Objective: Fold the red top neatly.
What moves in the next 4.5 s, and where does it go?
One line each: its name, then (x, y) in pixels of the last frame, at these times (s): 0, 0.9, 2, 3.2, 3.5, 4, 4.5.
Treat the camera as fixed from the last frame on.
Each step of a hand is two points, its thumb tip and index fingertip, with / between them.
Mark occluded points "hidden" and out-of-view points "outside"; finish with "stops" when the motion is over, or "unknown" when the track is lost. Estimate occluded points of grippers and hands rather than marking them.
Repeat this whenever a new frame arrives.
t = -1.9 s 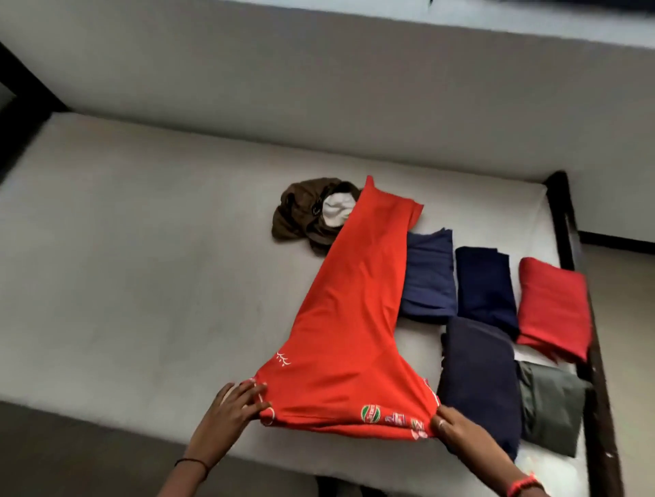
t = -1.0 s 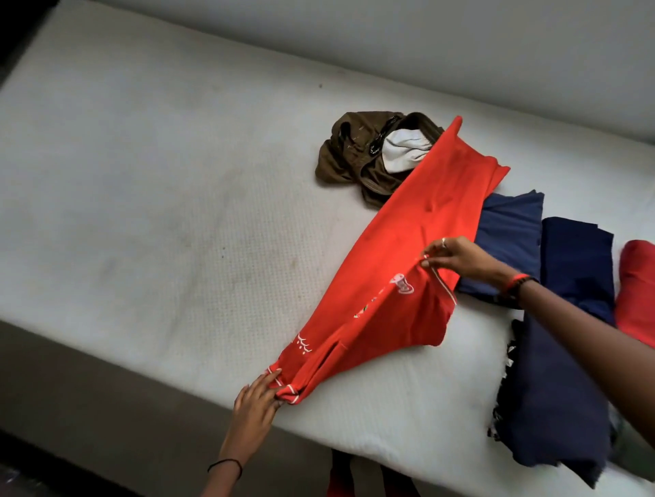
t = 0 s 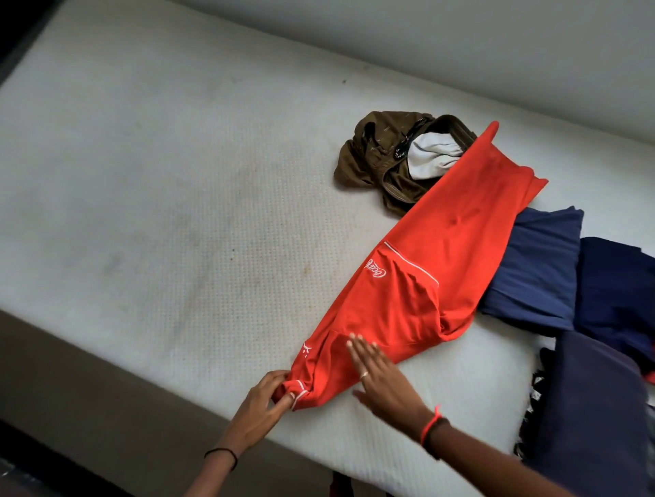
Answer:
red polo top: (420, 272) (422, 300) (436, 286) (420, 316) (428, 316) (419, 304) (428, 293)
left hand: (295, 396)/(298, 378) (336, 333)/(349, 359) (352, 361)/(341, 329) (341, 409)/(353, 389) (371, 350)/(360, 349) (384, 296)/(371, 286) (391, 341)/(396, 310)
right hand: (357, 401)/(353, 346) (312, 434)/(304, 394) (387, 339)/(393, 336) (376, 436)/(368, 393) (414, 389)/(407, 384) (424, 327)/(425, 311) (397, 352)/(411, 320)

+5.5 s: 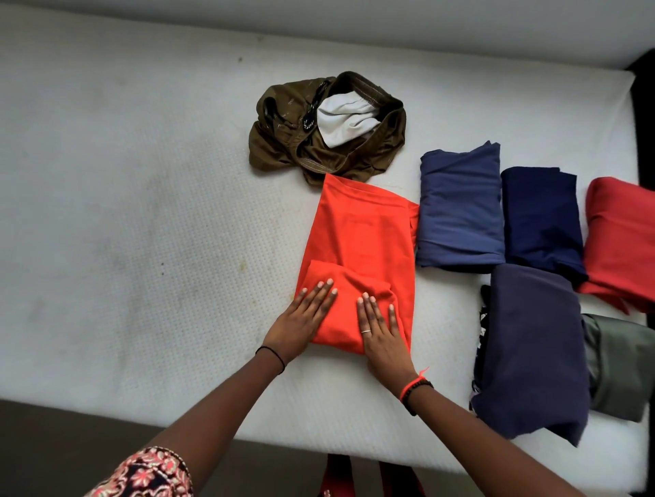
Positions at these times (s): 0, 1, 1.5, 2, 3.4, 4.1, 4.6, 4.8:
red polo top: (360, 264) (363, 279) (365, 275) (360, 275) outside outside outside outside
left hand: (307, 317)/(329, 291) (315, 222)/(324, 218) (349, 279)/(336, 254) (341, 294)/(344, 310) outside/(654, 250) (640, 250)/(616, 232) (601, 232)/(591, 217) (549, 203)/(556, 195)
right hand: (379, 343)/(365, 307) (418, 249)/(409, 246) (353, 269)/(358, 234) (353, 248)/(370, 241) outside outside outside (646, 205)/outside

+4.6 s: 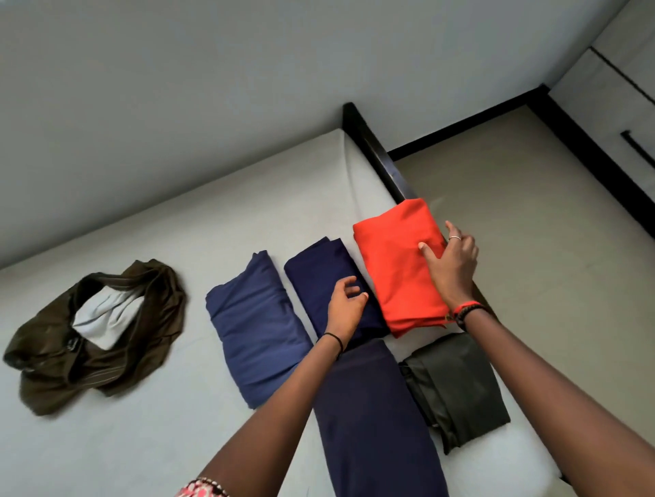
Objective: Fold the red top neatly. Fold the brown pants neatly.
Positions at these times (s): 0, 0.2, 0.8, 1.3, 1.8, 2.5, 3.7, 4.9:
brown patterned shorts: (97, 331) (97, 331) (99, 329) (86, 336) (16, 385) hidden hidden hidden
left hand: (363, 294)/(354, 279) (303, 301)/(306, 291) (130, 379)/(108, 356) (76, 403)/(88, 391) outside unknown
right hand: (422, 245)/(450, 225) (373, 259)/(387, 233) (161, 338)/(147, 332) (125, 374)/(104, 348) outside unknown

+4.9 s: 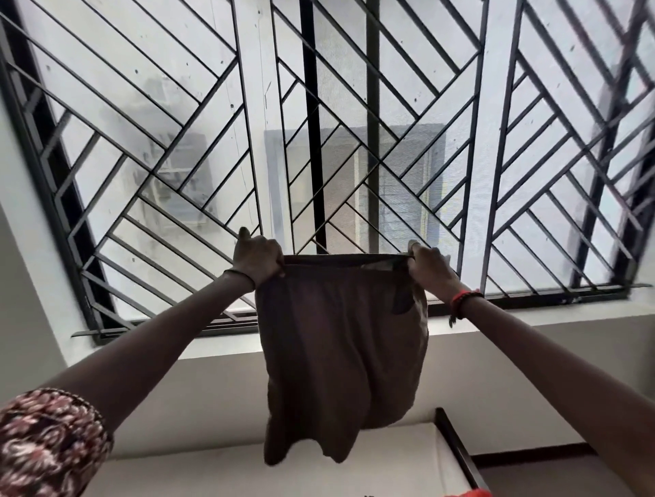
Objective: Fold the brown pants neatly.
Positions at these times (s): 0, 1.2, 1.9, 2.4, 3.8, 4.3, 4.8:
brown patterned shorts: (340, 348) (344, 360) (352, 370) (362, 383) (358, 397) (359, 429) (367, 435)
left hand: (286, 266)/(281, 258) (279, 249)/(288, 253) (279, 267)/(286, 260) (284, 291)/(280, 280) (275, 293)/(279, 294) (344, 338)/(335, 332) (325, 355)/(342, 339)
right hand: (412, 261)/(409, 255) (405, 297)/(411, 295) (411, 324)/(417, 311) (422, 321)/(420, 313) (414, 294)/(413, 294) (357, 340)/(351, 336) (342, 346)/(341, 339)

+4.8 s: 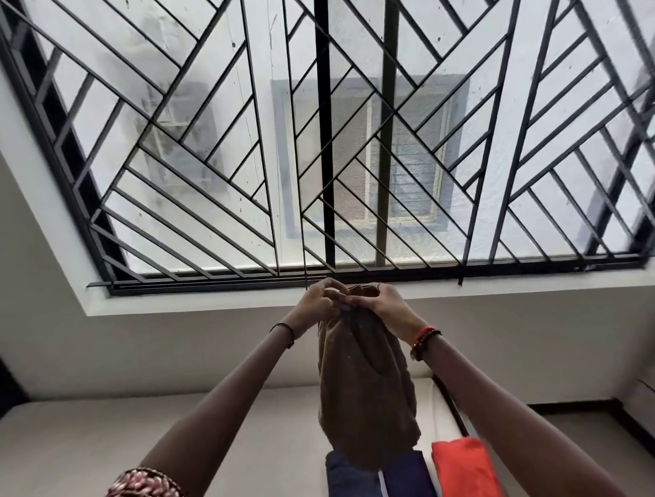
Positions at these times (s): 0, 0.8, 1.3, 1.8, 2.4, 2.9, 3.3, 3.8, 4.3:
brown patterned shorts: (366, 384) (328, 393) (316, 405) (276, 430) (260, 368) outside outside outside outside
left hand: (327, 310)/(346, 295) (331, 334)/(319, 330) (290, 362)/(298, 354) (265, 378)/(261, 375) (240, 394)/(250, 384) outside outside outside outside
right hand: (345, 302)/(345, 295) (359, 317)/(349, 314) (321, 359)/(325, 356) (294, 379)/(297, 371) (281, 384)/(277, 372) outside outside outside outside

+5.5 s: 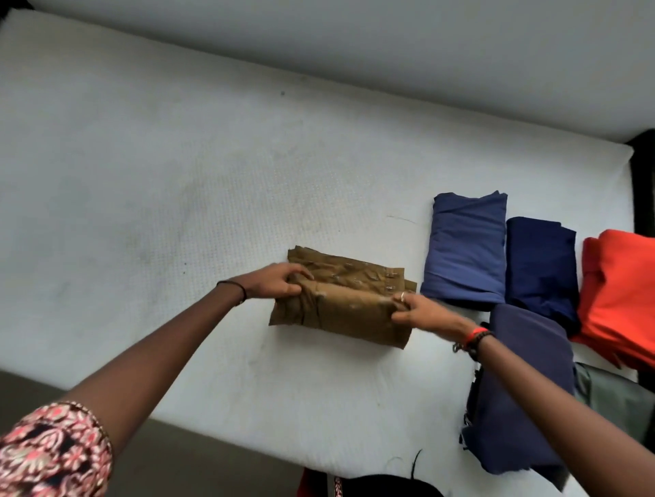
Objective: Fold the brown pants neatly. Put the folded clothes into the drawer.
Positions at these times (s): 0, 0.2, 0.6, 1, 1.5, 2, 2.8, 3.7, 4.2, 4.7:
brown patterned shorts: (343, 299) (346, 293) (349, 282) (344, 281) (348, 279) (421, 280) (481, 241) stops
left hand: (301, 289)/(315, 280) (307, 254)/(315, 243) (301, 228)/(297, 223) (335, 302)/(338, 314) (332, 269)/(339, 266) (395, 242)/(409, 258) (483, 239)/(452, 235) (476, 323)/(466, 321) (543, 369)/(486, 335) (536, 372)/(509, 370)
right hand: (392, 321)/(386, 317) (398, 287)/(396, 279) (404, 266)/(406, 252) (355, 267)/(373, 249) (358, 274)/(371, 272) (461, 276)/(427, 280) (497, 250)/(497, 252) (607, 376)/(606, 368) (582, 417)/(583, 424) (553, 390)/(551, 398)

